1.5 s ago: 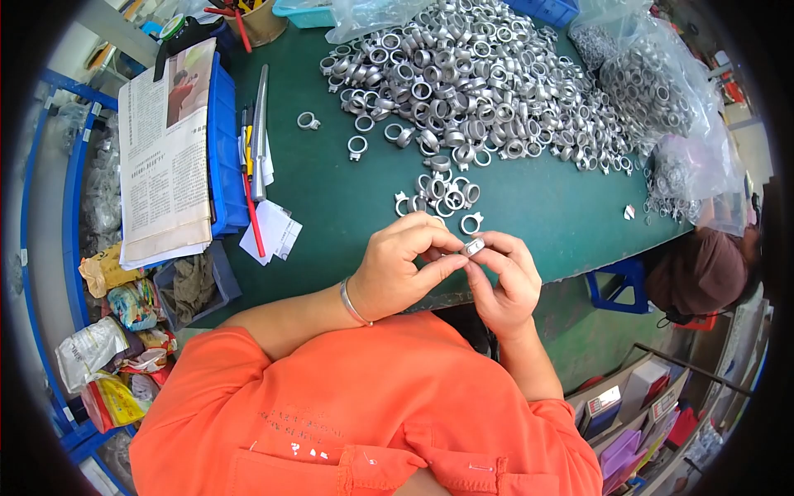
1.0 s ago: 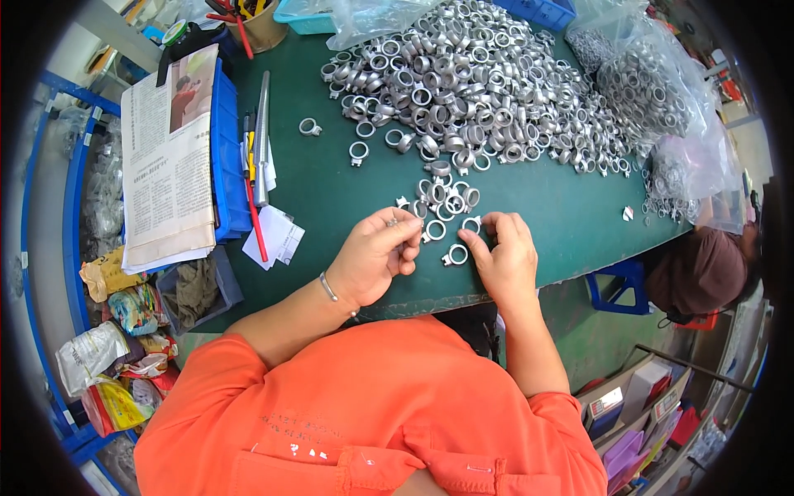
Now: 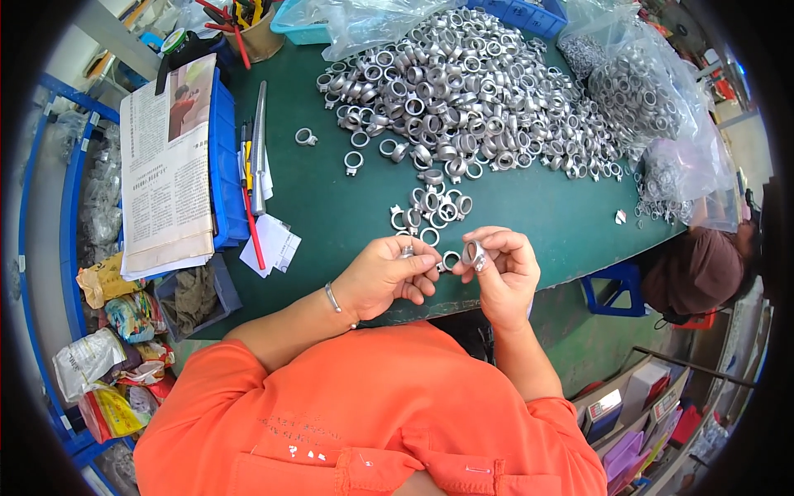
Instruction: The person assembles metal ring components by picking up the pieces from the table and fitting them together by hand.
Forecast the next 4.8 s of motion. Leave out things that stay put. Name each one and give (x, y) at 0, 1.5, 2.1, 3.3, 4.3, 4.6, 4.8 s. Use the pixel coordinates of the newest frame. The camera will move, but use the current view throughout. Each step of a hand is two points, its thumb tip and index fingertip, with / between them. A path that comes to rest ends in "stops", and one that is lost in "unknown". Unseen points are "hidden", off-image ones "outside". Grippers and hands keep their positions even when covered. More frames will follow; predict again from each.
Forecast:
silver metal ring: (474, 255) (495, 234) (475, 228) hidden hidden hidden hidden
silver metal ring: hidden hidden hidden hidden hidden (439, 193) (456, 213)
bunch of silver metal rings: (407, 252) hidden (400, 275) (402, 276) (401, 278) stops
right hand: (479, 252)/(486, 243) (492, 232)/(494, 212) (451, 246)/(458, 215) (460, 214)/(463, 206) (448, 197)/(459, 198) (439, 207)/(448, 198) (451, 233)/(458, 224)

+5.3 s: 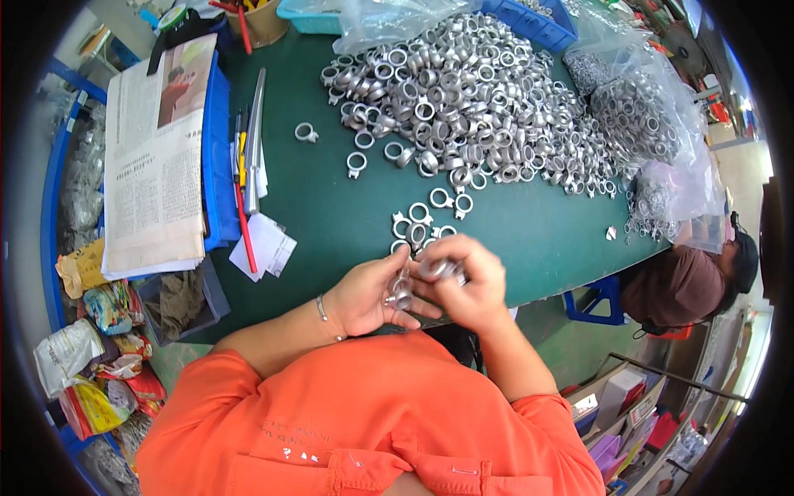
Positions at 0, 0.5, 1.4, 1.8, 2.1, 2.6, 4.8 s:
silver metal ring: (447, 233) (447, 233) (447, 233) (452, 240) (470, 256) hidden hidden
silver metal ring: (439, 198) (439, 198) (439, 198) (439, 198) (439, 198) (440, 199) (453, 268)
left hand: (401, 242)/(434, 277) (406, 259)/(424, 269) stops
right hand: (439, 265)/(433, 252) (468, 203)/(476, 199) (477, 232)/(475, 220) (463, 239)/(465, 230) (468, 250)/(470, 236) (430, 205)/(445, 201) (454, 276)/(473, 263)

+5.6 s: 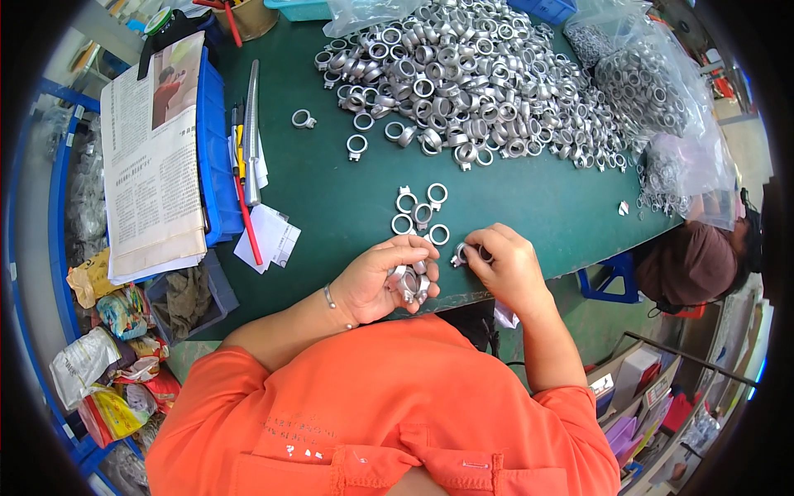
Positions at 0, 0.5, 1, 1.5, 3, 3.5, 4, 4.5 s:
silver metal ring: (438, 234) (438, 234) (437, 234) (463, 242) hidden hidden hidden hidden
bunch of silver metal rings: (409, 281) (407, 282) (392, 261) (394, 262) (525, 284) hidden hidden hidden
silver metal ring: (437, 193) (437, 193) (437, 193) (437, 193) (437, 193) (437, 193) (454, 213) (415, 231)
silver metal ring: (402, 224) (402, 224) (402, 224) (402, 224) (402, 224) (402, 224) (413, 233) (416, 235)
left hand: (418, 247)/(432, 253) (416, 247)/(430, 253) (393, 224)/(413, 227) (395, 225)/(413, 225) (484, 238)/(490, 232) (377, 204)/(379, 181) (406, 225)/(407, 207) (408, 233)/(409, 221)
right hand: (471, 249)/(472, 242) (476, 258)/(470, 248) (456, 231)/(458, 225) (463, 241)/(461, 229) (544, 276)/(531, 273) (579, 256)/(581, 253) (455, 206)/(461, 200) (462, 214)/(457, 209)

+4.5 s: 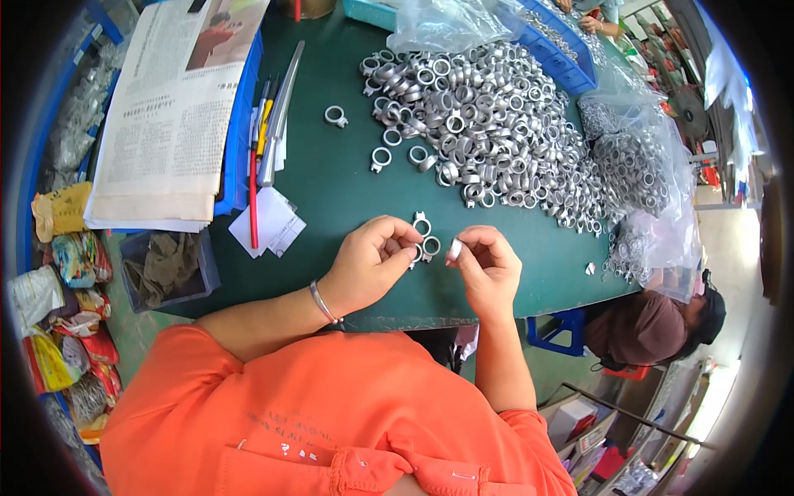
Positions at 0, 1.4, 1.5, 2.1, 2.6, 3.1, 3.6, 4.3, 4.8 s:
silver metal ring: (431, 246) (433, 257) (430, 255) (449, 261) (448, 254) (407, 249) (412, 238) (423, 252) (420, 255)
silver metal ring: (416, 254) (402, 238) (403, 240) (410, 250) (411, 246) (394, 236) (381, 237) (380, 247) (381, 250)
left hand: (409, 251)/(413, 240) (408, 242)/(413, 192) (411, 247)/(413, 196) (413, 243)/(417, 226) (402, 240)/(410, 231) (404, 249)/(415, 229) (405, 247)/(406, 229) (411, 258)/(415, 247) (406, 261)/(411, 252)
right hand: (461, 245)/(460, 239) (438, 257)/(447, 249) (441, 260)/(446, 250) (453, 257)/(449, 252) (449, 252)/(446, 243) (439, 232)/(436, 231) (420, 248)/(428, 238) (423, 260)/(435, 248) (424, 264)/(436, 254)

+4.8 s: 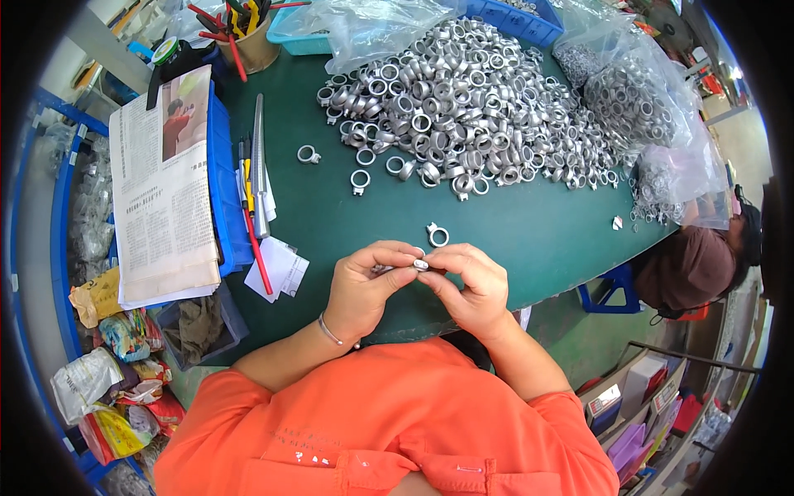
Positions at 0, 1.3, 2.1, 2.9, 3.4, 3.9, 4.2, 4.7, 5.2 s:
silver metal ring: (438, 236) (441, 230) (439, 265) hidden hidden hidden hidden hidden hidden
silver metal ring: (421, 264) (416, 253) hidden (412, 286) (444, 264) (404, 261) hidden hidden hidden
silver metal ring: hidden hidden hidden hidden (430, 174) (430, 174) (435, 173) (448, 210) (390, 233)
bunch of silver metal rings: hidden hidden hidden (372, 254) (382, 265) (391, 277) (389, 271) (389, 273) (372, 245)
left hand: (409, 273)/(410, 263) (384, 233)/(389, 230) (425, 274)/(424, 267) (375, 227)/(380, 226) (427, 271)/(427, 287) (395, 237)/(416, 243) (398, 245)/(404, 247) (402, 248)/(412, 250) (402, 247)/(393, 220)
right hand: (425, 272)/(432, 260) (438, 244)/(447, 220) (442, 278)/(442, 253) (425, 278)/(422, 268) (445, 258)/(445, 249) (429, 257)/(423, 255) (445, 174)/(446, 166) (448, 201)/(442, 192) (416, 180)/(407, 162)

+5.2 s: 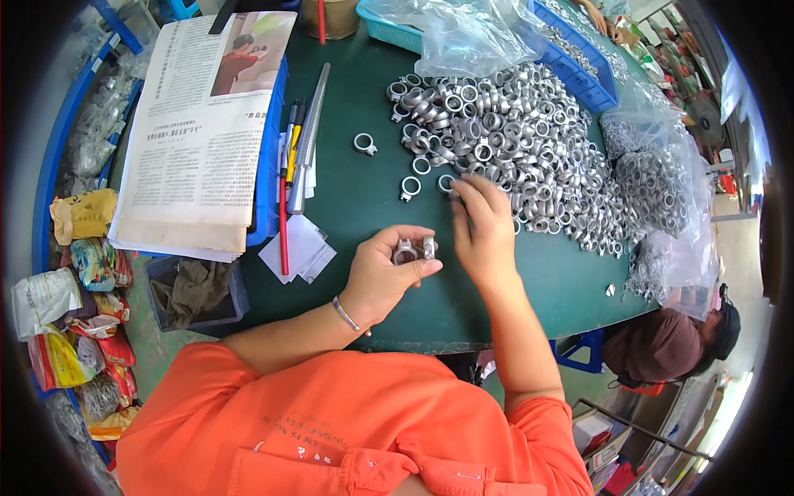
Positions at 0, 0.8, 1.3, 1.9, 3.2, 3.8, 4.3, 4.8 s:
silver metal ring: hidden (449, 269) (472, 279) (453, 301) hidden hidden hidden hidden
silver metal ring: hidden hidden (472, 265) (472, 265) (483, 279) (489, 302) (518, 312) hidden
silver metal ring: hidden hidden (508, 270) (508, 270) (508, 270) (508, 270) (508, 270) (490, 271)
bunch of silver metal rings: (406, 253) (421, 272) (417, 280) (420, 314) (414, 304) stops
left hand: (436, 264)/(432, 235) (443, 284)/(453, 252) (445, 288)/(444, 282) (440, 276)/(457, 294) (441, 285)/(442, 284) stops
right hand: (463, 204)/(463, 186) (455, 275)/(456, 265) (473, 277)/(463, 274) (477, 303)/(469, 299) (479, 287)/(497, 277) (490, 315)/(500, 296) (513, 320)/(509, 282) (481, 284)/(487, 279)

